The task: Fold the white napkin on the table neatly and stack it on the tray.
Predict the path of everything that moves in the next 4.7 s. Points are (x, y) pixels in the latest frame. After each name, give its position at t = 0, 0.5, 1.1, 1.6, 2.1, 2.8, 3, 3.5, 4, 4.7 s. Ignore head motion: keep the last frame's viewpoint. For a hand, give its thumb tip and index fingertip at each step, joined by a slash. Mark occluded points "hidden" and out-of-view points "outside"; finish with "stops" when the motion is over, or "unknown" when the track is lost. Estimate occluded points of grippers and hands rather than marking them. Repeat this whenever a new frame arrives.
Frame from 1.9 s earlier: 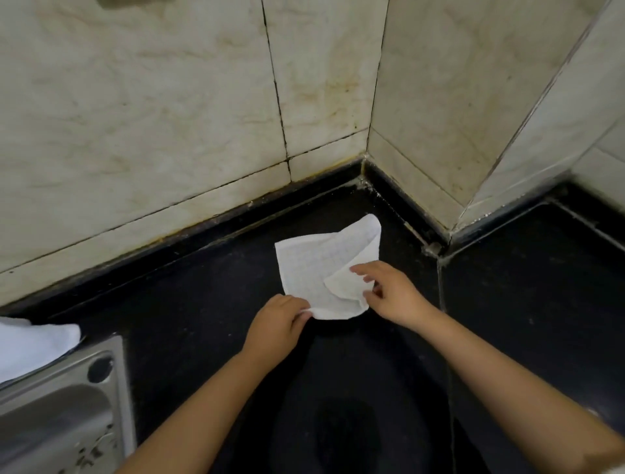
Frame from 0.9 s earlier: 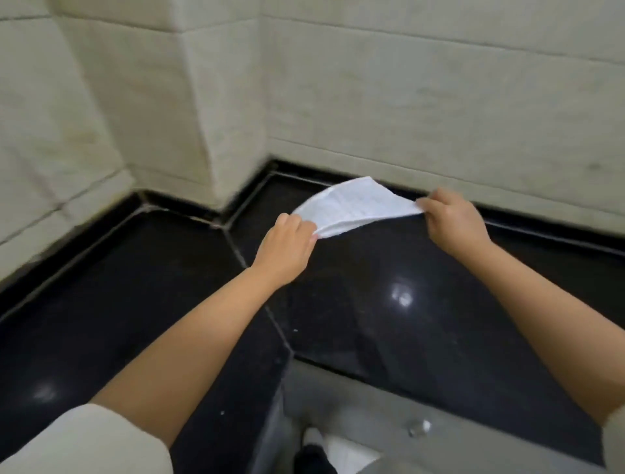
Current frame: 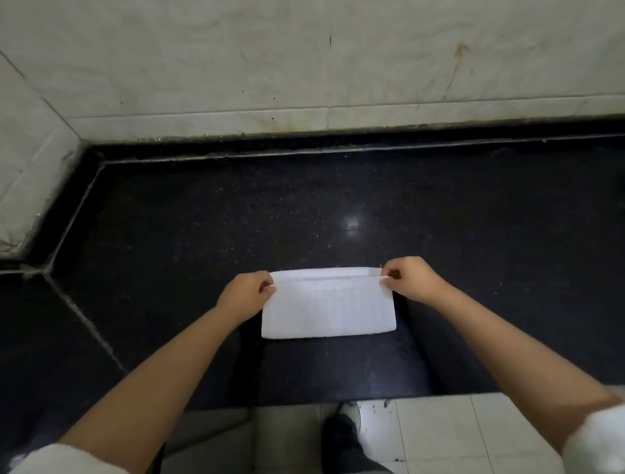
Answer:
white cloth napkin: (328, 304) (328, 295) (339, 269) (343, 269) (332, 264) (298, 263) (299, 268) (304, 270) (451, 298) outside
left hand: (272, 284)/(271, 287) (277, 271)/(277, 264) (277, 320)/(286, 307) (344, 268)/(328, 241) (320, 257)/(305, 231) (255, 285)/(246, 259) (254, 289)/(247, 264) (306, 332)/(297, 313) (403, 285)/(404, 285) outside
right hand: (385, 276)/(383, 278) (382, 267)/(376, 266) (411, 305)/(396, 294) (396, 280)/(408, 281) (380, 263)/(382, 264) (296, 282)/(294, 283) (289, 304)/(286, 301) (341, 298)/(335, 301) (473, 300)/(456, 292) outside

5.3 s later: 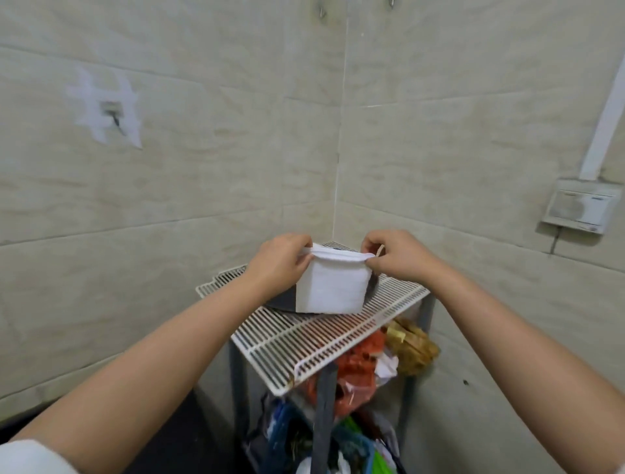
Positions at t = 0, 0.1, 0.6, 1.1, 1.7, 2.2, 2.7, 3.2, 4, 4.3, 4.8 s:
white cloth napkin: (334, 281) (334, 263) (322, 212) (330, 231) (331, 235) hidden hidden hidden hidden hidden hidden
left hand: (311, 246)/(307, 240) (309, 234)/(305, 230) (293, 223)/(291, 223) (304, 246)/(300, 245) (158, 310)/(123, 275) unknown
right hand: (372, 259)/(362, 259) (367, 244)/(356, 243) (324, 223)/(318, 224) (330, 250)/(326, 252) (190, 302)/(175, 258) unknown

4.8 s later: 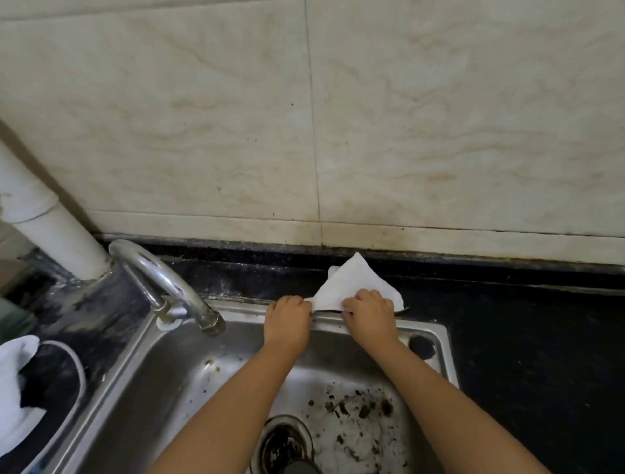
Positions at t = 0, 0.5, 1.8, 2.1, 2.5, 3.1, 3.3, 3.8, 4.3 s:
white cloth napkin: (355, 284) (344, 309) hidden hidden hidden hidden hidden hidden hidden
left hand: (306, 310)/(309, 299) (311, 307)/(312, 314) unknown
right hand: (347, 304)/(345, 300) (374, 289)/(366, 285) unknown

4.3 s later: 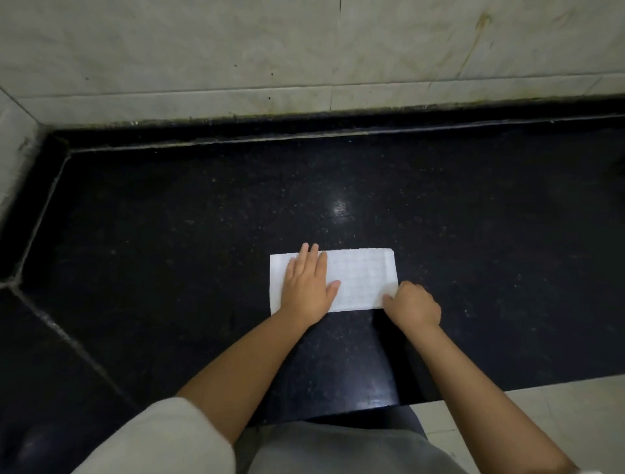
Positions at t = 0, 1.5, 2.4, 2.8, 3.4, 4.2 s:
white cloth napkin: (337, 281) (300, 279) outside outside outside outside
left hand: (334, 277)/(320, 247) (295, 321)/(293, 313) outside outside outside outside
right hand: (391, 292)/(402, 292) (334, 313)/(331, 316) outside outside outside outside

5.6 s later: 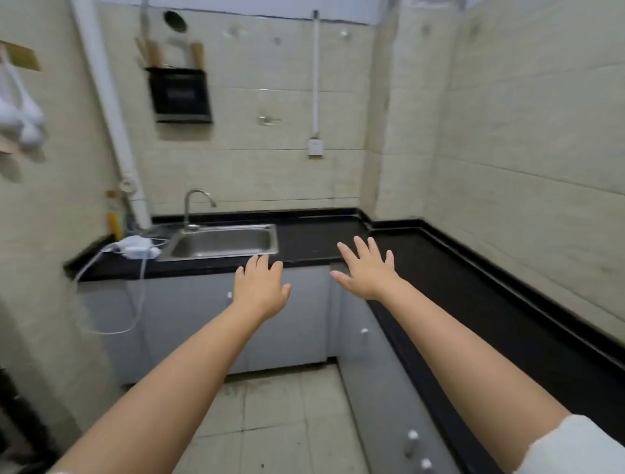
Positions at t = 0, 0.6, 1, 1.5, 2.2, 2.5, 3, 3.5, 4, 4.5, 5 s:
white cloth napkin: (135, 243) (135, 243) (135, 243) (123, 235) (126, 245) (135, 241) (181, 220) (306, 228) (413, 235) (389, 300) (393, 311)
left hand: (287, 281)/(276, 263) (164, 241)/(151, 233) (111, 232)/(98, 226) (97, 247)/(87, 244) (124, 240)/(126, 246) (132, 234)/(133, 241) (169, 197)/(168, 206) (287, 202)/(289, 206) (387, 221)/(390, 225) (379, 270)/(382, 276) (393, 276)/(398, 280)
right hand: (331, 270)/(338, 241) (203, 220)/(202, 207) (146, 219)/(144, 209) (115, 237)/(121, 239) (132, 238)/(132, 241) (143, 230)/(146, 234) (197, 208)/(198, 209) (324, 204)/(325, 206) (423, 236)/(424, 238) (406, 297)/(406, 300) (421, 308)/(423, 312)

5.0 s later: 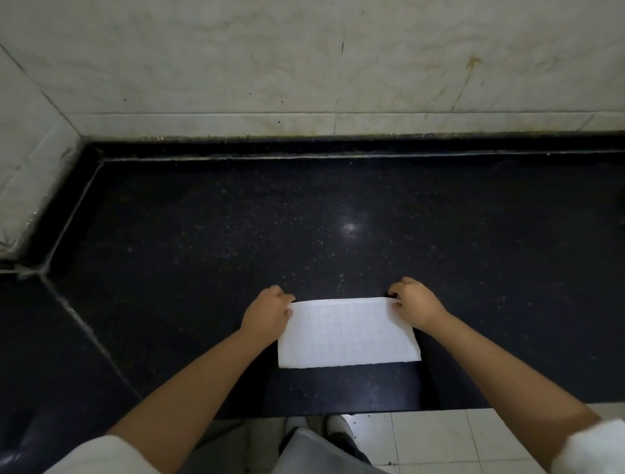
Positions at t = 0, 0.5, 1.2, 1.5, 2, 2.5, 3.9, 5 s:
white cloth napkin: (348, 333) (342, 300) (341, 306) (306, 294) (302, 307) (353, 309) outside outside
left hand: (289, 303)/(291, 292) (279, 329)/(276, 336) (338, 308)/(329, 281) (260, 314)/(255, 305) (282, 342)/(282, 331) (334, 330)/(333, 333) outside outside
right hand: (398, 299)/(391, 294) (409, 329)/(402, 330) (400, 318)/(401, 329) (299, 321)/(295, 321) (335, 347)/(321, 337) (395, 337)/(389, 335) outside outside

